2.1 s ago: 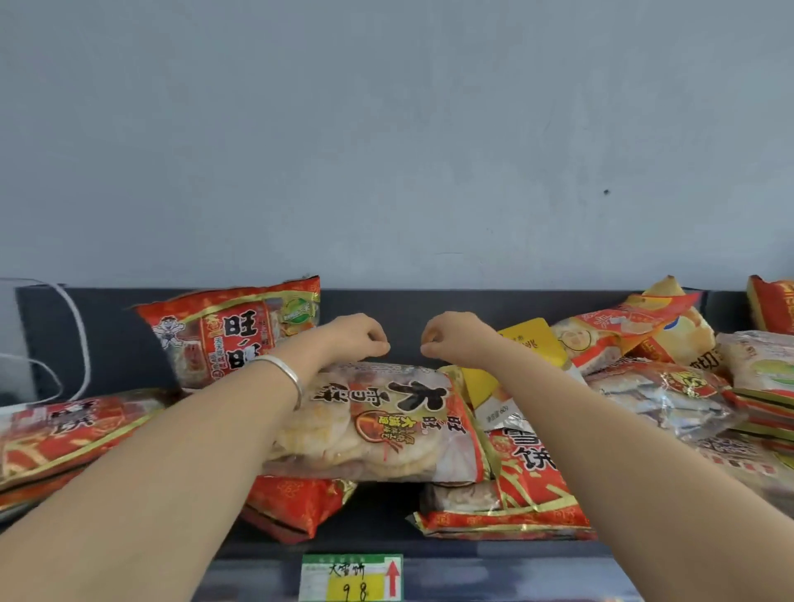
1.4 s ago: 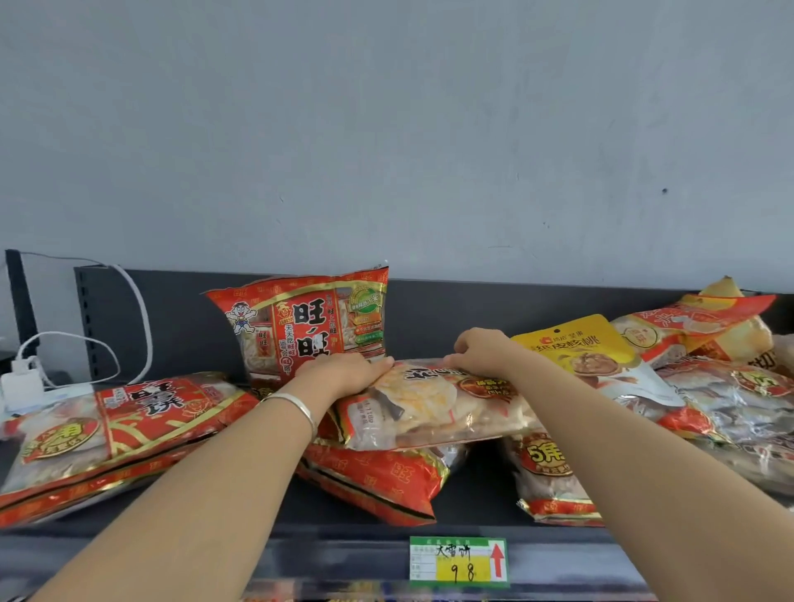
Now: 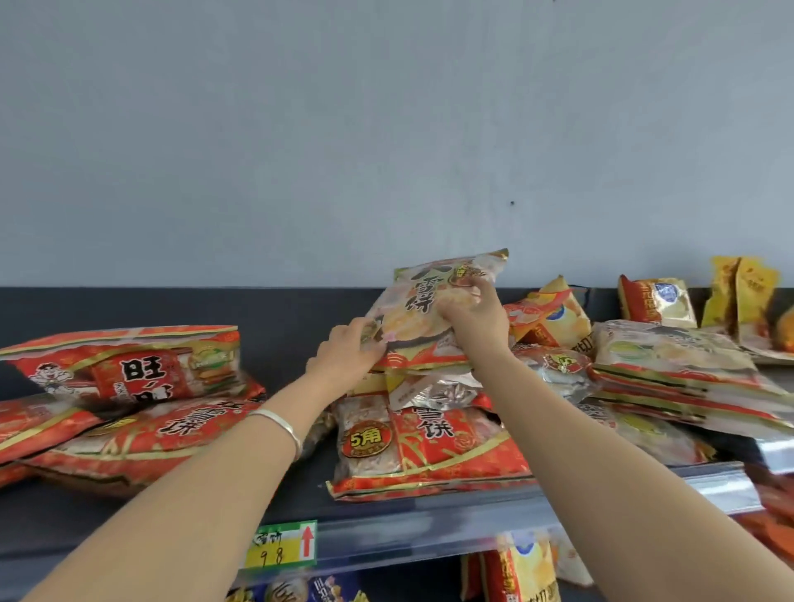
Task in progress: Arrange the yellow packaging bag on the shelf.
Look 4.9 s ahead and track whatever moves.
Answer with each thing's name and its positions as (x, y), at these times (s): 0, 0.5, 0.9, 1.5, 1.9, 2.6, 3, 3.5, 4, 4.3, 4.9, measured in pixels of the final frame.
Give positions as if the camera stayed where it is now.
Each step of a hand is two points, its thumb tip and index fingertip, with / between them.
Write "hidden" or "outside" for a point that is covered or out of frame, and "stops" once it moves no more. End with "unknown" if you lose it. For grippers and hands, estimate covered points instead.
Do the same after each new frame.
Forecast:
large white rice cracker bag: (424, 308) (460, 319) (457, 328) stops
red rice cracker bag: (136, 369) (136, 369) (136, 369) (116, 366) (97, 335) (99, 333) (56, 326) stops
red rice cracker bag: (155, 441) (155, 441) (155, 441) (155, 441) (155, 441) (155, 441) (155, 441) (216, 458) (210, 389) (193, 370) (167, 368)
red rice cracker bag: (35, 428) (35, 428) (35, 428) (35, 428) (35, 428) (35, 428) (35, 428) (35, 428) (35, 428) (35, 428) outside
left hand: (390, 338)/(373, 321) (433, 358)/(429, 341) (298, 337)/(304, 321) (118, 335)/(128, 323) (151, 318)/(146, 277) (180, 355)/(185, 317) (215, 367)/(228, 350) (203, 391)/(203, 372) (167, 333)/(148, 335) (150, 329)/(140, 312) (86, 406)/(26, 435)
right hand: (448, 302)/(472, 274) (468, 335)/(468, 331) (333, 355)/(336, 332) (194, 379)/(201, 359) (217, 310)/(216, 323) (220, 346)/(248, 353) (237, 381)/(263, 392) (256, 375)/(267, 380) (233, 288)/(239, 298) (212, 298)/(230, 294) (179, 302)/(183, 294)

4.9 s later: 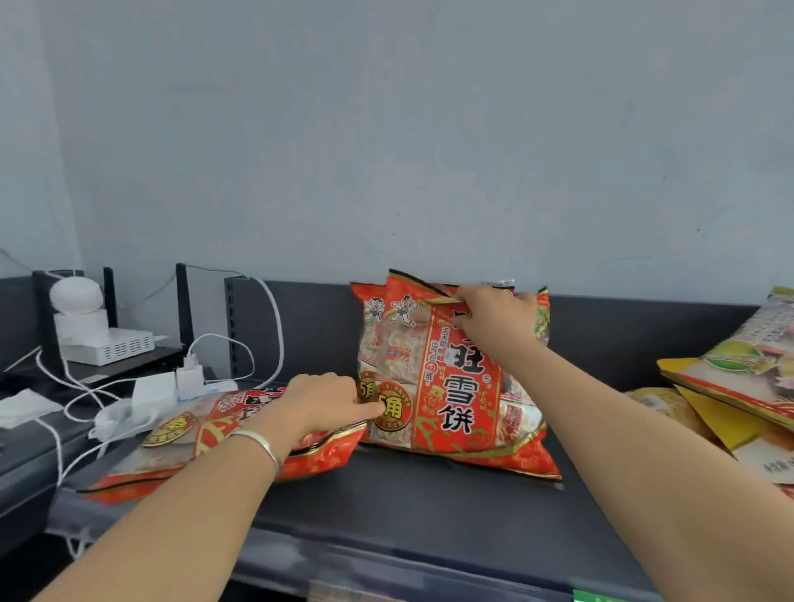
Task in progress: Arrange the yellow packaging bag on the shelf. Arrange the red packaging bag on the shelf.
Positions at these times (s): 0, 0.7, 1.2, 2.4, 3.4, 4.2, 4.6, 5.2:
red rice cracker bag: (457, 376) (439, 376) (436, 377) (441, 380) (454, 328) stops
red rice cracker bag: (223, 434) (216, 438) (216, 438) (216, 438) (245, 435) (371, 389) (457, 419) (438, 414)
left hand: (384, 403)/(342, 422) (424, 383)/(376, 315) (428, 348)/(410, 296) (396, 337)/(397, 323) (212, 397)/(177, 408) (279, 352)/(274, 352) (378, 365)/(359, 358) (380, 354)/(353, 329)
right hand: (458, 307)/(457, 299) (483, 313)/(525, 303) (493, 299)/(497, 284) (432, 305)/(427, 299) (274, 402)/(309, 342) (423, 317)/(424, 329) (525, 345)/(528, 365) (506, 350)/(513, 369)

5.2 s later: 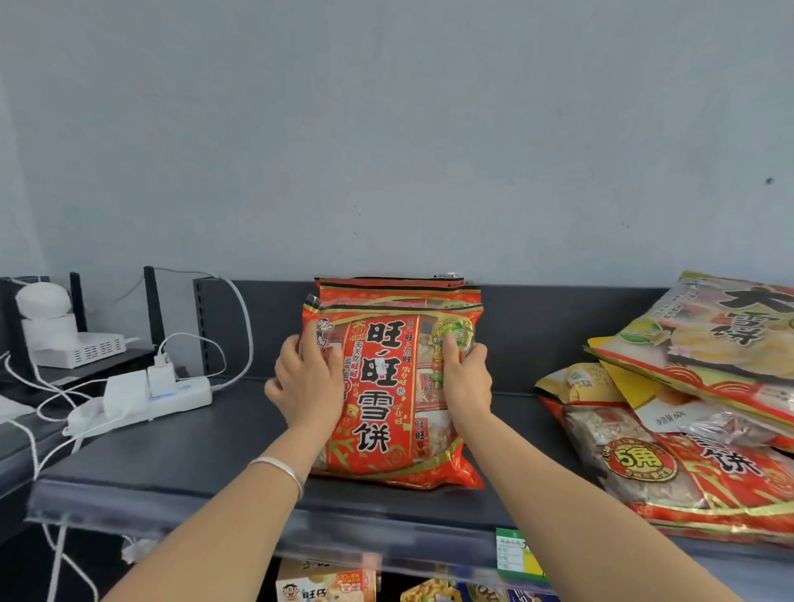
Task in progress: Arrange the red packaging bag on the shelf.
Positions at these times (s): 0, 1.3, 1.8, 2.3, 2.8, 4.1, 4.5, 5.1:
large white rice cracker bag: (717, 341) (715, 337) (700, 320) outside outside (565, 329) (483, 341) (483, 341)
red rice cracker bag: (387, 392) (475, 394) stops
yellow walnut pouch: (658, 400) (658, 400) (658, 400) (691, 378) (655, 378) (581, 291) (690, 292) (711, 325)
red mini bun snack pouch: hidden hidden outside outside outside outside (778, 354) outside
left hand: (335, 342)/(312, 321) (727, 351)/(660, 323) (728, 345)/(628, 333) (690, 357)/(656, 327) (713, 371)/(620, 362) (553, 285)/(543, 277) (651, 279)/(653, 274) (677, 307)/(692, 298)
right hand: (449, 334)/(458, 351) (763, 328)/outside (751, 308)/outside outside outside (636, 338)/(640, 344) outside (776, 333)/(791, 325)

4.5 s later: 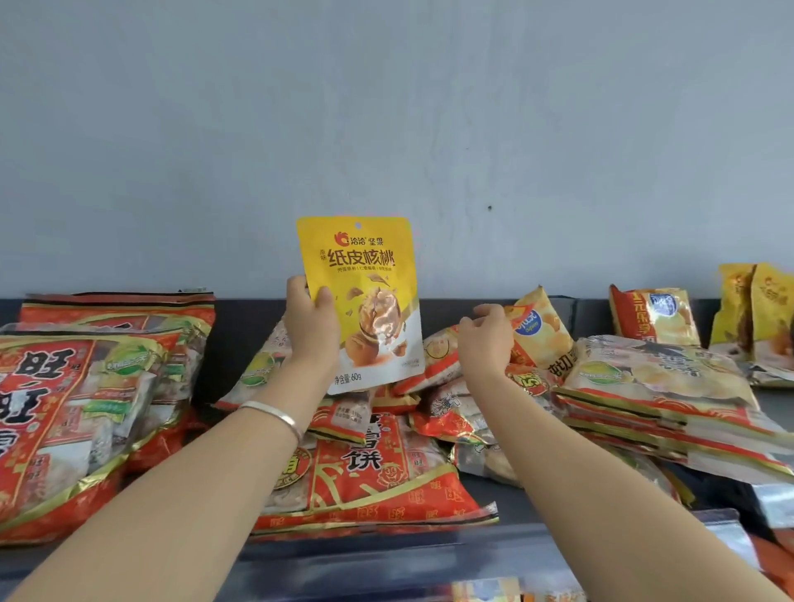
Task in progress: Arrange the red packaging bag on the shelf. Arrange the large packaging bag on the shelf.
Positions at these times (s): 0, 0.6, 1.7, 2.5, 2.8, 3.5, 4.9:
yellow walnut pouch: (363, 302) (401, 330) (751, 274) outside outside outside (781, 342)
red mini bun snack pouch: (444, 354) (476, 340) outside outside outside outside outside
left hand: (320, 291)/(322, 286) (359, 316)/(370, 307) (647, 258)/(651, 251) outside/(790, 289) (783, 297)/(773, 298) outside (725, 337)/(704, 315)
right hand: (470, 318)/(479, 308) (459, 336)/(480, 328) outside outside outside outside outside

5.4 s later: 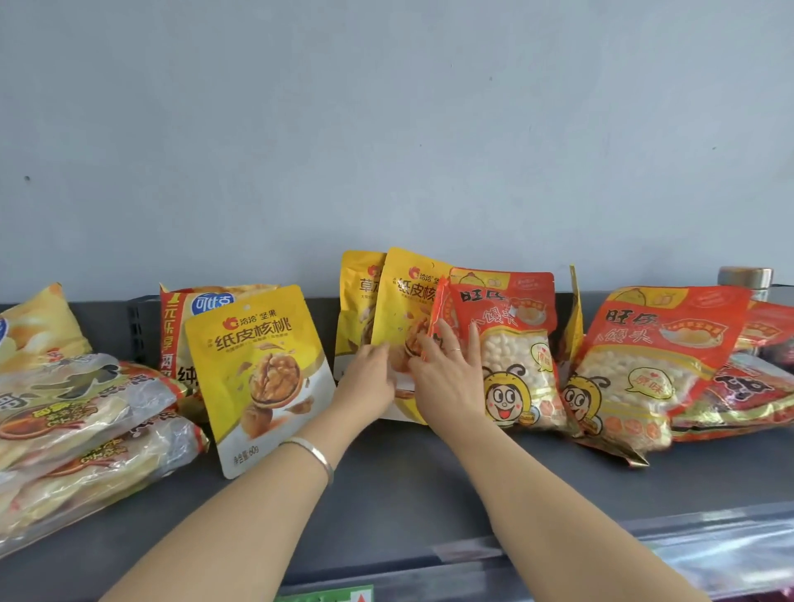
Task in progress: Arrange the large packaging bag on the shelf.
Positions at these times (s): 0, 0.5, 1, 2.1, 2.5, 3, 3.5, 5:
yellow walnut pouch: (407, 310) (416, 319) (400, 291) (437, 314) (450, 297) (503, 275) (441, 348) (382, 348)
yellow herbal walnut pouch: (404, 407) (404, 407) (404, 407) (438, 408) (424, 385) (377, 314) (363, 318) hidden
left hand: (392, 366)/(387, 332) (396, 338)/(373, 318) (356, 312)/(365, 323) (420, 411)/(423, 387) (388, 373)/(409, 359) (348, 312)/(356, 323) (428, 350)/(408, 314) (397, 363)/(331, 315)
right hand: (419, 370)/(411, 357) (424, 368)/(425, 368) (438, 336)/(438, 337) (476, 323)/(471, 312) (483, 317)/(480, 326) (539, 309)/(523, 294) (482, 325)/(469, 329) (444, 369)/(419, 362)

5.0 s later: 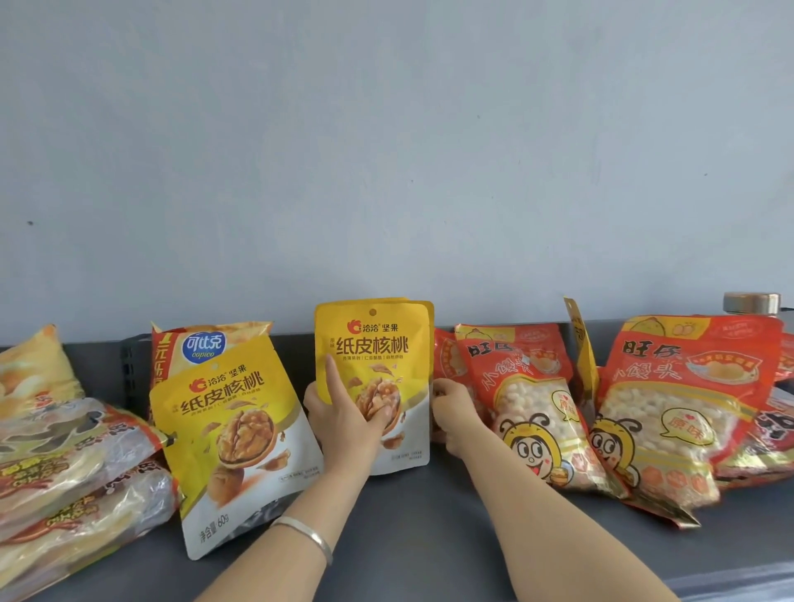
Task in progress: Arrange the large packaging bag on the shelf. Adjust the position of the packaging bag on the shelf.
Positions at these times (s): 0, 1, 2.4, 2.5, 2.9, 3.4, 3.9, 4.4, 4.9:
yellow walnut pouch: (236, 437) (205, 427) (373, 408) (382, 407) stops
red mini bun snack pouch: (531, 403) (531, 403) (531, 403) (531, 403) (531, 403) (528, 394) (518, 409) (502, 380) (475, 374)
yellow walnut pouch: (376, 385) (398, 305) (398, 305) (398, 305) hidden hidden hidden hidden hidden
left hand: (391, 401)/(323, 352) (294, 402)/(284, 363) (378, 446)/(312, 372) (370, 453)/(310, 372) (349, 423)/(343, 398) (531, 441)/(491, 392) (519, 389)/(461, 383) (524, 373)/(473, 345) (495, 367)/(451, 347)
right hand: (441, 405)/(415, 398) (330, 389)/(324, 384) (432, 432)/(424, 417) (439, 430)/(434, 413) (442, 406)/(449, 369) (524, 429)/(541, 392) (552, 378)/(573, 370) (554, 339)/(537, 351) (547, 319)/(516, 340)

